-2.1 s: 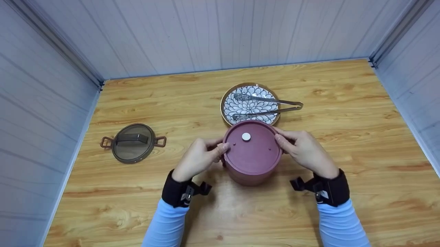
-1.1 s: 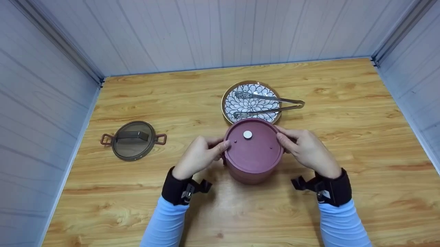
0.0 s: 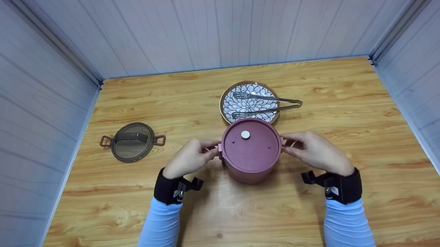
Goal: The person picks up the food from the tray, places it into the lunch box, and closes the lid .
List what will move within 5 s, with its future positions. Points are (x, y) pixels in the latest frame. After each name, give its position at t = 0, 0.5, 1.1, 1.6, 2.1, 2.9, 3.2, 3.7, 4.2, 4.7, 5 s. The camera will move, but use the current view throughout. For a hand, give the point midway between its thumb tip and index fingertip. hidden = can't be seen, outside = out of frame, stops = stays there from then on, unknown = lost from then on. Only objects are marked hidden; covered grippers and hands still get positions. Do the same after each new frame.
left hand: (220, 146) (220, 151) (212, 158) (217, 159) (218, 161) (221, 160) (210, 136) (224, 136) (225, 138) stops
right hand: (276, 143) (279, 144) (282, 149) (278, 155) (278, 155) (278, 157) (285, 133) (277, 139) (275, 140) (277, 141) (274, 138)

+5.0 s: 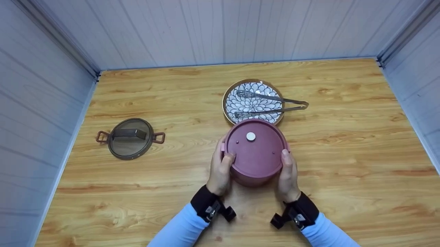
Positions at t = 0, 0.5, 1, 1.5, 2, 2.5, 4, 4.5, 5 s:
smoky transparent lid with handle and side latches: (131, 139) (131, 139) (131, 139) (131, 139) (131, 139) (131, 139) (190, 129) (235, 138) (259, 145)
left hand: (231, 140) (230, 138) (230, 134) (229, 136) (227, 133) (142, 119) (181, 120) (226, 126) (254, 130)
right hand: (279, 141) (279, 139) (277, 135) (277, 138) (279, 134) (280, 132) (293, 121) (294, 121) (301, 120)

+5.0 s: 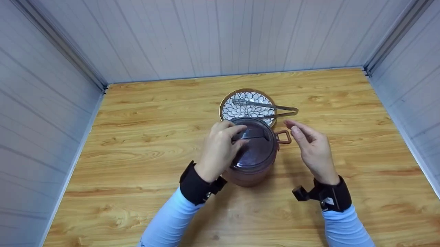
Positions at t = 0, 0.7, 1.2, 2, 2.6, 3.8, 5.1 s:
left hand: (245, 132) (242, 136) (231, 140) (230, 140) (219, 143) (221, 136) (223, 133)
right hand: (288, 122) (265, 138) (265, 140) (265, 142) (261, 142) (251, 148) (265, 141)

